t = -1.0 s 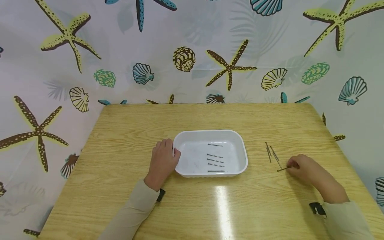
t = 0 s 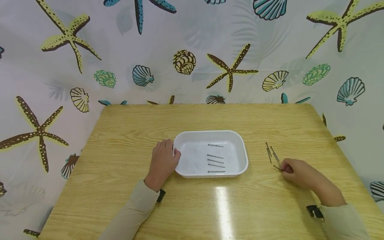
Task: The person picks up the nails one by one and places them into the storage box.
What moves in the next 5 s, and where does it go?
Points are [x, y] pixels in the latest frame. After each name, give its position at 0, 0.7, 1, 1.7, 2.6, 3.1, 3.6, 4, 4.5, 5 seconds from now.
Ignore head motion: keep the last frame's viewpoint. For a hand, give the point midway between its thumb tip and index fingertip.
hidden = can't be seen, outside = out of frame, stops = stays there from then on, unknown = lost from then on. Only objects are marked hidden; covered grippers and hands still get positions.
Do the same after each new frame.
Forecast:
thin metal nail: [280, 169] [271, 160] [262, 157] [243, 149] [221, 151] [216, 152] stops
right hand: [278, 169] [270, 161] [263, 158] [245, 151] [224, 151] [219, 151] [216, 152] [216, 151] [216, 151] [222, 147]

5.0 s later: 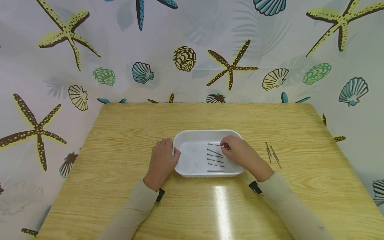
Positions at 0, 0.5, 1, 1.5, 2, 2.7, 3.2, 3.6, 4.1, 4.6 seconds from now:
thin metal nail: [277, 161] [277, 161] [277, 161] [277, 161] [277, 160] [274, 156] [275, 157] [275, 155] [272, 154] [262, 151]
right hand: [221, 146] [237, 144] [257, 147] [274, 154] [275, 159] [275, 161] [275, 161] [276, 161] [270, 156] [262, 154]

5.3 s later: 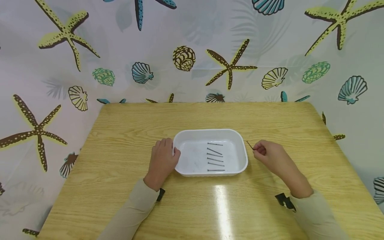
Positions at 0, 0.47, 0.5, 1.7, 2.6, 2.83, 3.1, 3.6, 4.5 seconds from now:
thin metal nail: [251, 147] [240, 144] [239, 144] [212, 151] [202, 157] [200, 158] [200, 159] stops
right hand: [252, 150] [241, 148] [241, 148] [215, 154] [206, 158] [205, 158] [204, 160] [204, 160] [208, 156]

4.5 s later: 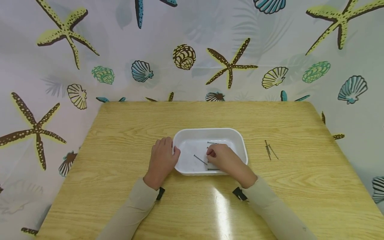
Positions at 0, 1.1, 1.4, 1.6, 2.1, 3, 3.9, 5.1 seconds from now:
thin metal nail: [274, 152] [274, 152] [274, 152] [274, 152] [274, 152] [273, 151] [272, 152] [245, 143]
right hand: [208, 155] [254, 143] [267, 146] [271, 148] [271, 149] [270, 153] [269, 153] [246, 145]

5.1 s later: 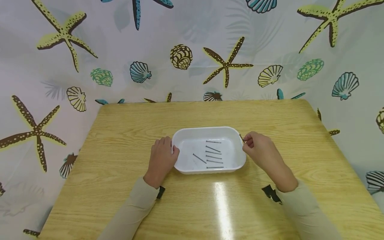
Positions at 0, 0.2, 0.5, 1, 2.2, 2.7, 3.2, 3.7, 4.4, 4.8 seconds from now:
thin metal nail: [242, 139] [238, 140] [232, 139] [224, 143] [217, 147] stops
right hand: [243, 142] [238, 142] [232, 142] [224, 145] [219, 148] [218, 147] [224, 143] [244, 138] [269, 144] [266, 146]

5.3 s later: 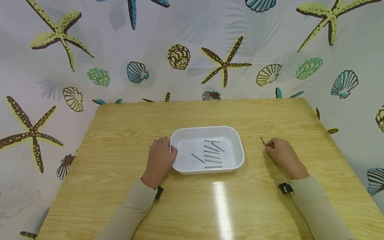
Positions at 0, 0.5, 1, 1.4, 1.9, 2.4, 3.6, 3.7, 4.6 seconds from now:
thin metal nail: [265, 143] [264, 143] [265, 143] [263, 141] [253, 139] [236, 144] [213, 161] [213, 161] [211, 165]
right hand: [264, 145] [264, 146] [264, 146] [264, 145] [254, 143] [239, 148] [218, 159] [218, 160] [217, 163]

